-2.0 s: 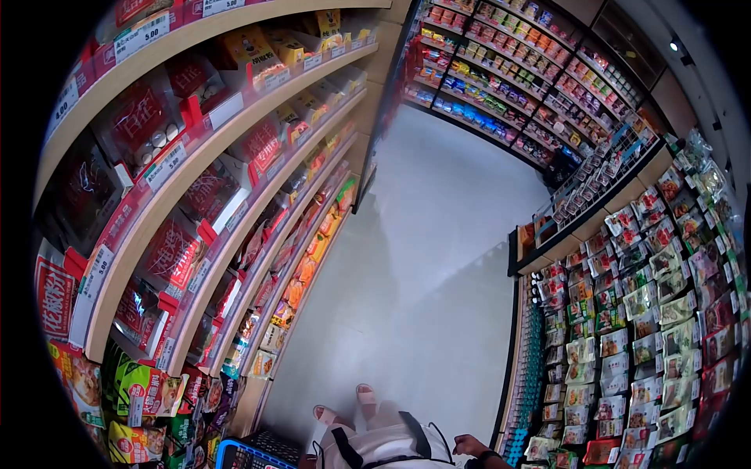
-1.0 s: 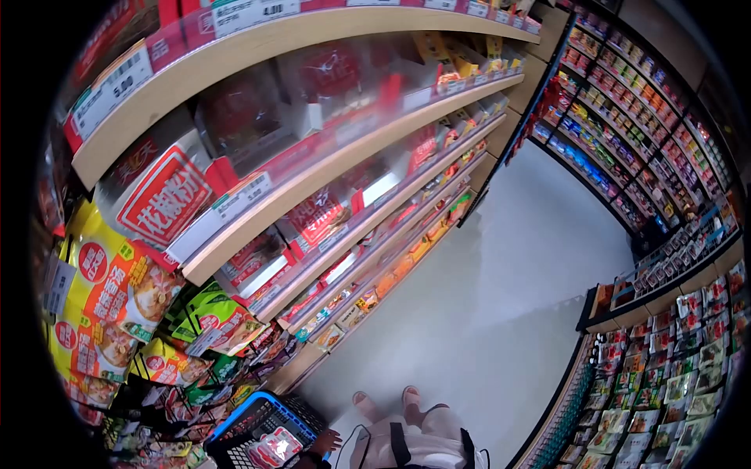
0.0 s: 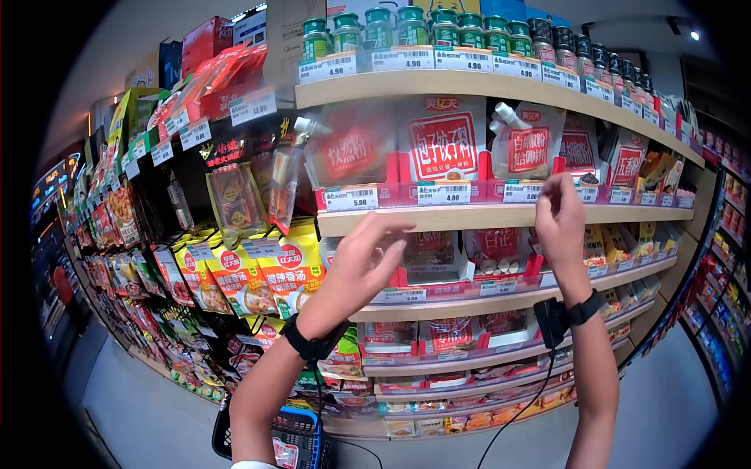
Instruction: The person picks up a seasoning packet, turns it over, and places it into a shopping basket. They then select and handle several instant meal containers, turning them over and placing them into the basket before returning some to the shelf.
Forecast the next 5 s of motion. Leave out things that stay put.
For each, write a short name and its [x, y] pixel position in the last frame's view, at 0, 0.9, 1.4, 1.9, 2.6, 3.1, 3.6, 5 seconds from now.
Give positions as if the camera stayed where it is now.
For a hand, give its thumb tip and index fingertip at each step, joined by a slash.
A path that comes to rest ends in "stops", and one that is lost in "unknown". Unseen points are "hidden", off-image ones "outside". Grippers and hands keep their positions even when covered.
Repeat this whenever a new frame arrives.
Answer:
white pepper spouted pouch: [527, 145] [522, 142] [523, 144] [539, 154] [554, 261] [507, 353] [549, 335] [532, 340]
left hand: [401, 248]/[409, 229] [498, 143]/[475, 131] [508, 145]/[483, 149] [521, 152]/[469, 124] [529, 293]/[512, 267] [540, 390]/[538, 397] [531, 384]/[520, 363] [533, 393]/[518, 370]
right hand: [542, 203]/[547, 192] [544, 144]/[556, 150] [545, 153]/[548, 145] [561, 164]/[565, 165] [635, 297]/[598, 285] [546, 377]/[537, 362] [589, 355]/[583, 350] [544, 393]/[545, 365]

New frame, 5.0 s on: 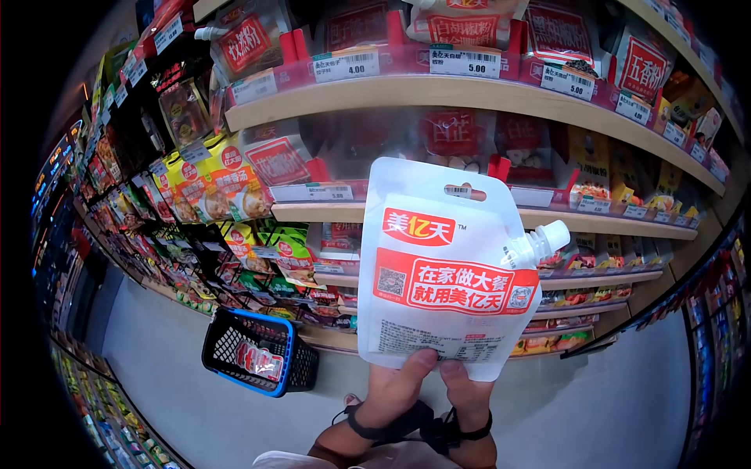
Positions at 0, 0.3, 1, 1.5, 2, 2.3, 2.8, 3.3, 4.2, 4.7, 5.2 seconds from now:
white pepper spouted pouch: [448, 272] [443, 275] [442, 284] [431, 269] [525, 153] outside outside [462, 8] [454, 7] stops
left hand: [426, 353]/[417, 311] [423, 352]/[415, 313] [431, 357]/[384, 309] [415, 339]/[404, 303] [478, 274]/[495, 187] [443, 69]/[449, 19] [417, 40]/[406, 7] [429, 29]/[424, 4] [432, 34]/[424, 10] stops
right hand: [441, 359]/[463, 316] [434, 359]/[460, 314] [442, 355]/[462, 320] [437, 341]/[454, 308] [550, 192]/[553, 157] outside outside outside [566, 17]/[573, 16] [563, 5]/[570, 15] [580, 11]/outside

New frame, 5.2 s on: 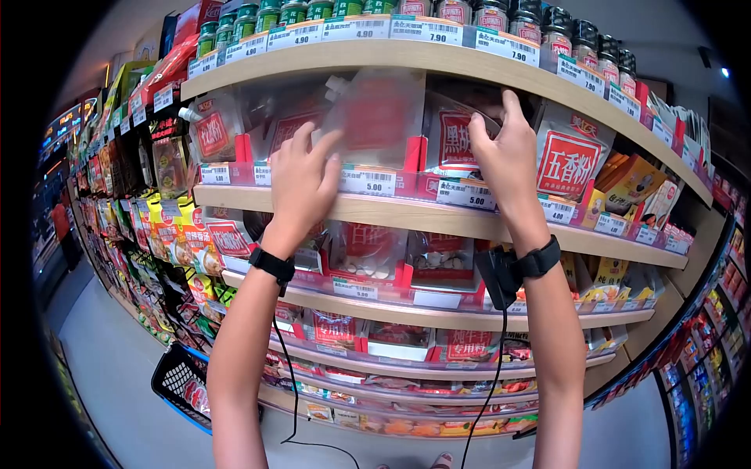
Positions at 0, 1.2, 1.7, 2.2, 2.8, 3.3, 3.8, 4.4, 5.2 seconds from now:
black pepper packet: [462, 137] [443, 297] [382, 366] [364, 372] [317, 388] [312, 381] [317, 385] [324, 391] [331, 399]
left hand: [332, 158]/[336, 134] [404, 395]/[362, 349] [379, 396]/[382, 382] [362, 414]/[370, 406] [318, 429]/[324, 419] [311, 416]/[318, 410] [324, 414]/[326, 409] [331, 418]/[330, 416] [315, 415]/[333, 419]
right hand: [478, 117]/[492, 101] [466, 338]/[469, 305] [413, 415]/[432, 384] [402, 410]/[397, 400] [342, 423]/[339, 413] [334, 414]/[337, 408] [339, 412]/[341, 399] [348, 411]/[353, 400] [367, 417]/[362, 417]

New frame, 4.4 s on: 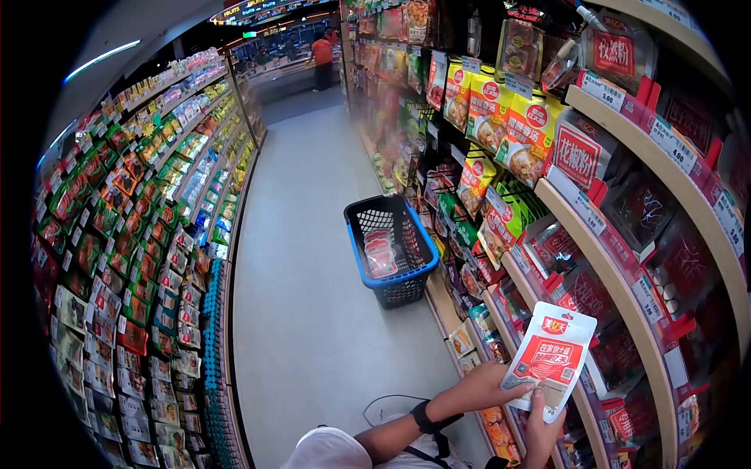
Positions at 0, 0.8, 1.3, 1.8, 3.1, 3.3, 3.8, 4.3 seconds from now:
black pepper packet: [548, 360] [539, 370] [542, 372] [548, 374] [625, 387] hidden hidden hidden
left hand: [528, 387]/[521, 381] [518, 372]/[519, 385] [517, 371]/[521, 383] [515, 372]/[523, 382] [593, 399]/[602, 373] [725, 345]/[732, 316] unknown
right hand: [540, 392]/[546, 385] [547, 411]/[540, 406] [555, 417]/[540, 411] [554, 424]/[542, 416] [626, 410]/[633, 397] unknown

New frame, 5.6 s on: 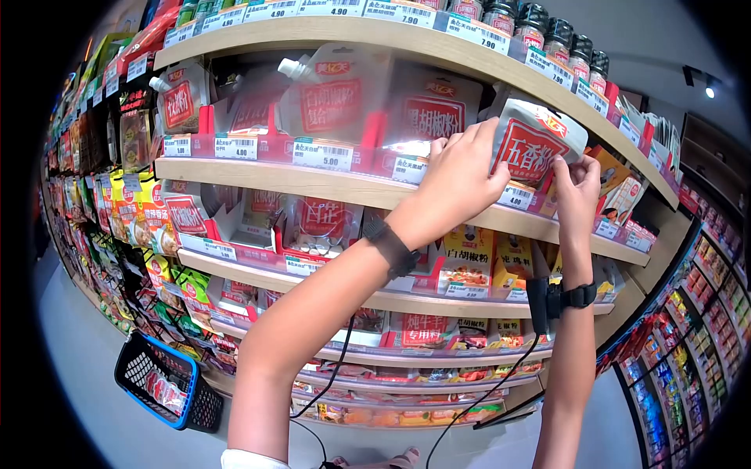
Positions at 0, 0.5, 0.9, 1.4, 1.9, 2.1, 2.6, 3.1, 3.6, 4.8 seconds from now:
five-spice powder packet: [532, 151] [560, 150] [366, 291] [317, 364] [329, 374] [316, 372] [324, 354] [307, 355] [312, 367] [490, 362]
five-spice powder packet: hidden hidden [522, 146] [522, 146] [527, 146] [575, 139] [337, 375] [343, 393] [345, 408] [497, 411]
left hand: [502, 164]/[492, 123] [502, 218]/[482, 126] [408, 355]/[349, 283] [329, 396]/[324, 373] [337, 401]/[336, 382] [327, 400]/[328, 383] [331, 400]/[339, 386] [330, 412]/[332, 396] [326, 408]/[328, 394] [492, 408]/[484, 396]
right hand: [561, 158]/[570, 158] [587, 188]/[602, 184] [392, 339]/[396, 319] [554, 158]/[567, 146] [571, 159]/[576, 158] [630, 170]/[646, 170] [337, 406]/[337, 393] [371, 405]/[380, 403] [375, 414]/[380, 398] [524, 416]/[528, 418]

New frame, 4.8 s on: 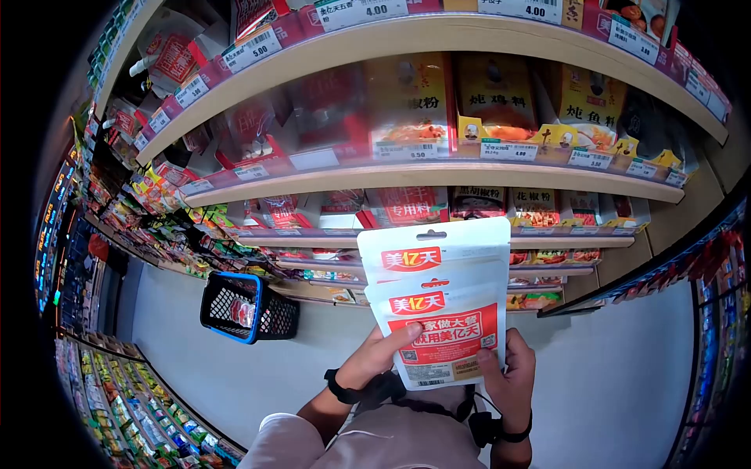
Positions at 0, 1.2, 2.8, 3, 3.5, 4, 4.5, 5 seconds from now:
five-spice powder packet: [434, 256] [593, 317] [543, 285] [518, 285] [496, 272] [470, 279] [451, 155] outside
five-spice powder packet: [440, 331] [570, 365] [547, 290] hidden hidden hidden hidden hidden
left hand: [414, 327]/[426, 304] [566, 349]/[567, 341] [537, 325]/[538, 294] [489, 311]/[469, 270] [462, 292]/[457, 280] [443, 293]/[433, 277] [399, 173]/[379, 130] outside
right hand: [477, 350]/[489, 353] [596, 361]/[599, 348] [526, 332]/[543, 293] [526, 291]/[527, 275] [520, 302]/[533, 284] [493, 304]/[496, 290] [492, 174]/[483, 159] outside

